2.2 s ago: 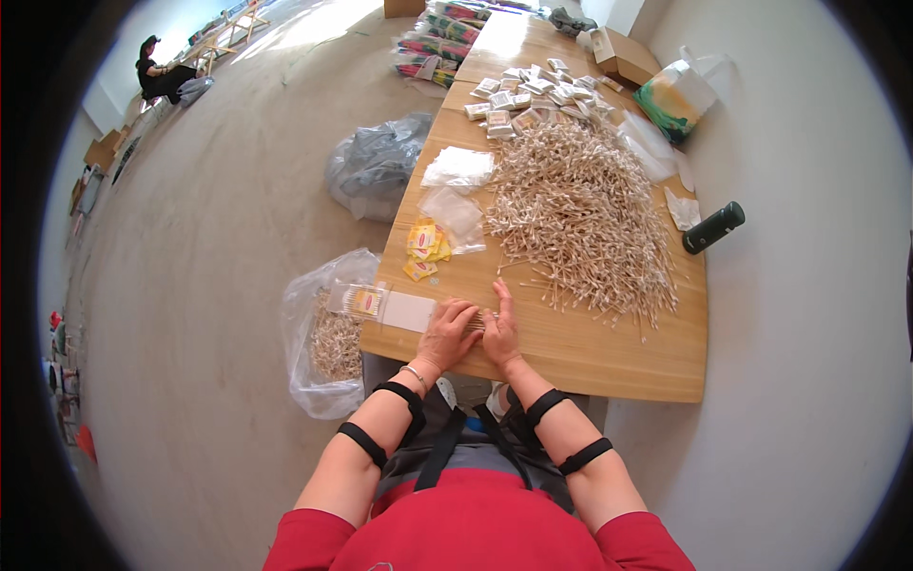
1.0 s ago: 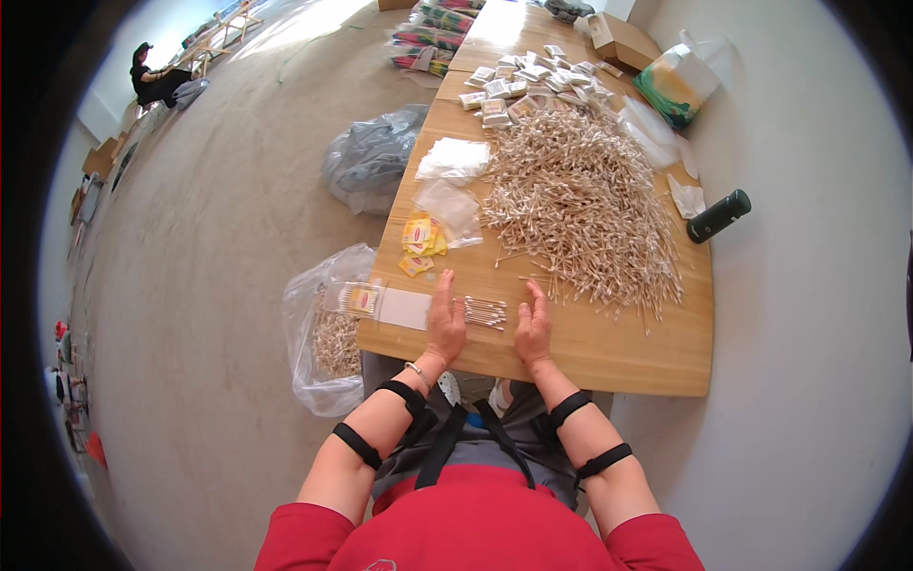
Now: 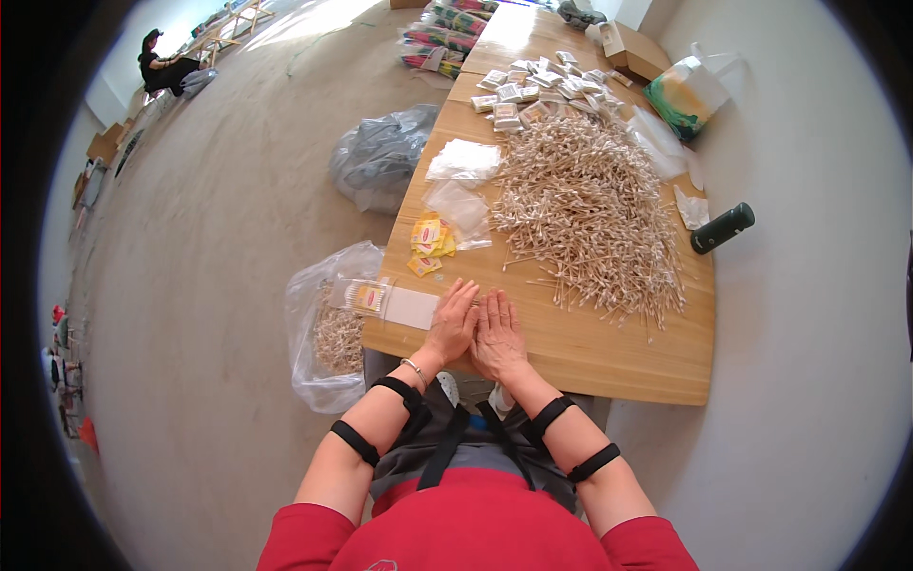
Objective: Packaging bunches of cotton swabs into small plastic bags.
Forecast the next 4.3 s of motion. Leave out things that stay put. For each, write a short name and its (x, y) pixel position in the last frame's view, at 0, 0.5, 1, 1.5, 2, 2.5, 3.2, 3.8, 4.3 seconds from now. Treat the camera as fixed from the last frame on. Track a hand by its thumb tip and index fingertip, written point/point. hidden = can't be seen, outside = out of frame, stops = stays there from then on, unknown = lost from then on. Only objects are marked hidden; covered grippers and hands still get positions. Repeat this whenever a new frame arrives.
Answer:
left hand: (476, 309)/(477, 288) (490, 331)/(479, 290) (449, 296)/(446, 273) (494, 325)/(492, 294) (489, 321)/(484, 293) (457, 294)/(458, 276) (453, 291)/(460, 275) (446, 290)/(456, 274) (439, 286)/(450, 271)
right hand: (470, 335)/(486, 297) (536, 289)/(541, 279) (485, 299)/(484, 295) (517, 312)/(514, 294) (550, 305)/(550, 287) (491, 307)/(495, 277) (462, 336)/(485, 293) (457, 339)/(479, 289) (489, 318)/(510, 282)

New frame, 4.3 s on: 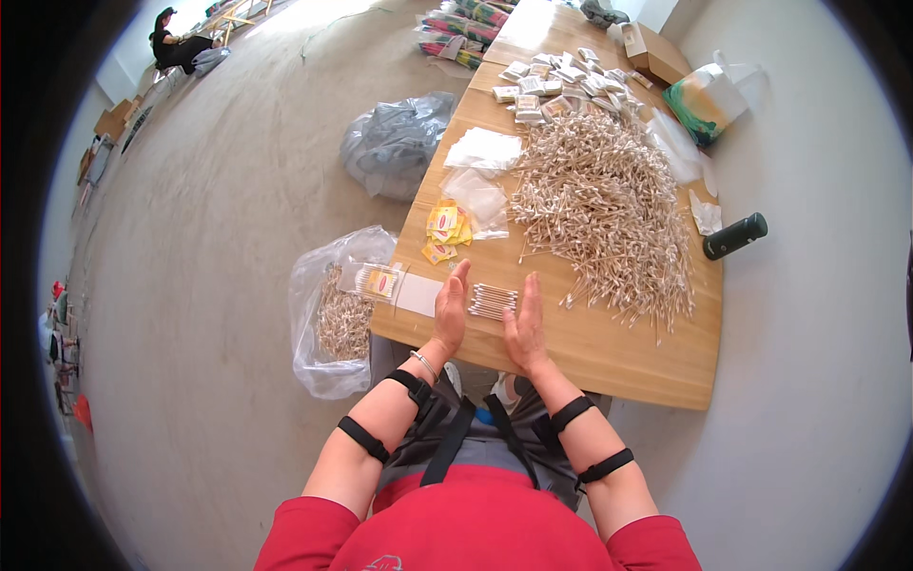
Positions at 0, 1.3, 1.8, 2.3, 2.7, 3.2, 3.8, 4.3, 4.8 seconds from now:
left hand: (453, 276)/(464, 261) (457, 277)/(464, 265) (397, 297)/(399, 298) (362, 292)/(348, 274) (502, 320)/(503, 280) (488, 310)/(487, 279) (462, 287)/(460, 260) (457, 274)/(465, 260) (462, 272)/(470, 257)
right hand: (501, 312)/(524, 276) (498, 314)/(501, 308) (484, 321)/(487, 305) (564, 298)/(574, 292) (568, 305)/(574, 304) (511, 287)/(515, 282) (496, 307)/(500, 275) (507, 291)/(513, 268) (494, 296)/(496, 275)

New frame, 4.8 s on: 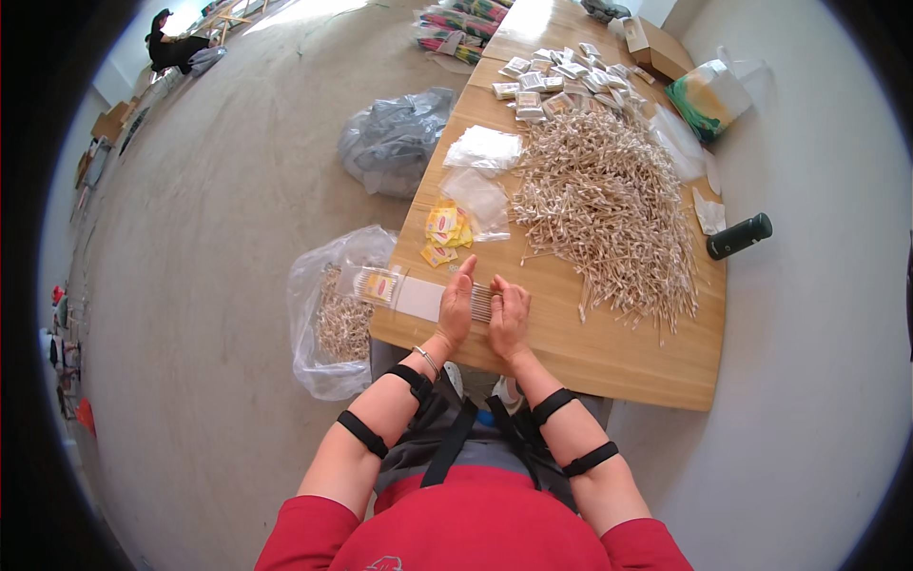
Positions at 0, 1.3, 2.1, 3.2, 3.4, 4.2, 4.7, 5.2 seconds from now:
left hand: (462, 274)/(470, 257) (475, 347)/(478, 317) (485, 352)/(482, 314) (492, 340)/(482, 300) (489, 338)/(481, 301) (479, 324)/(483, 292) (480, 321)/(478, 293) (462, 289)/(465, 270)
right hand: (496, 298)/(497, 276) (468, 340)/(500, 287) (476, 340)/(501, 288) (479, 334)/(500, 287) unknown

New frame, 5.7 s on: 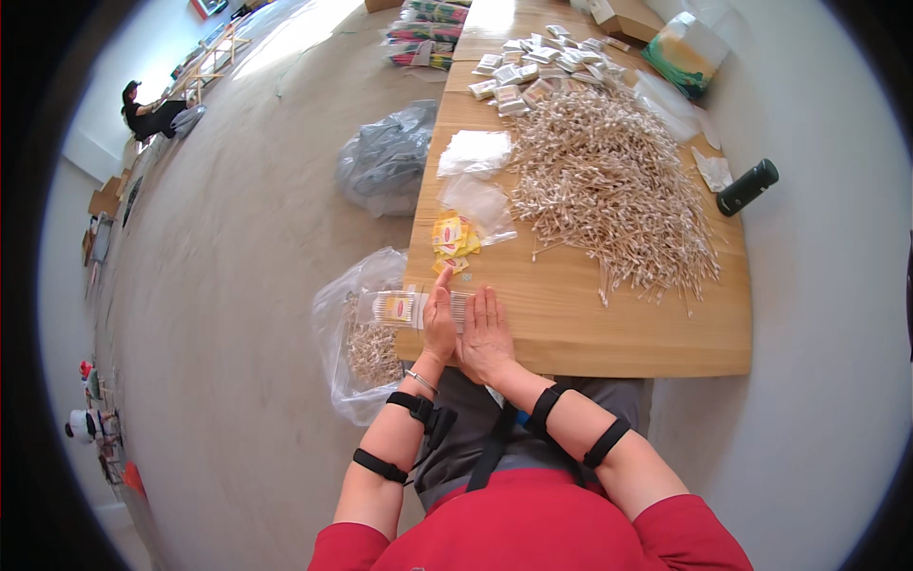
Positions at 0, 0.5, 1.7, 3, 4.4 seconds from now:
bunch of cotton swabs: (462, 311) (457, 312) hidden (407, 309) (394, 305)
left hand: (439, 287)/(449, 269) (430, 292)/(444, 274) (393, 290)/(382, 278) (361, 287)/(395, 276) (374, 288)/(398, 276)

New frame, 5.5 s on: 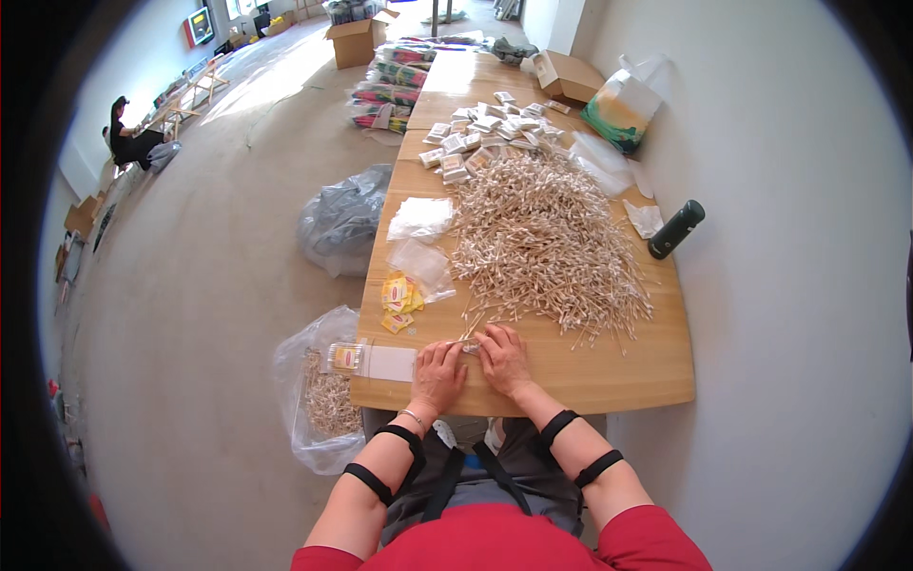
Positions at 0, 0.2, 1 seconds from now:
right hand: (479, 353)/(476, 334) (474, 302)/(472, 279) (466, 266)/(460, 256)

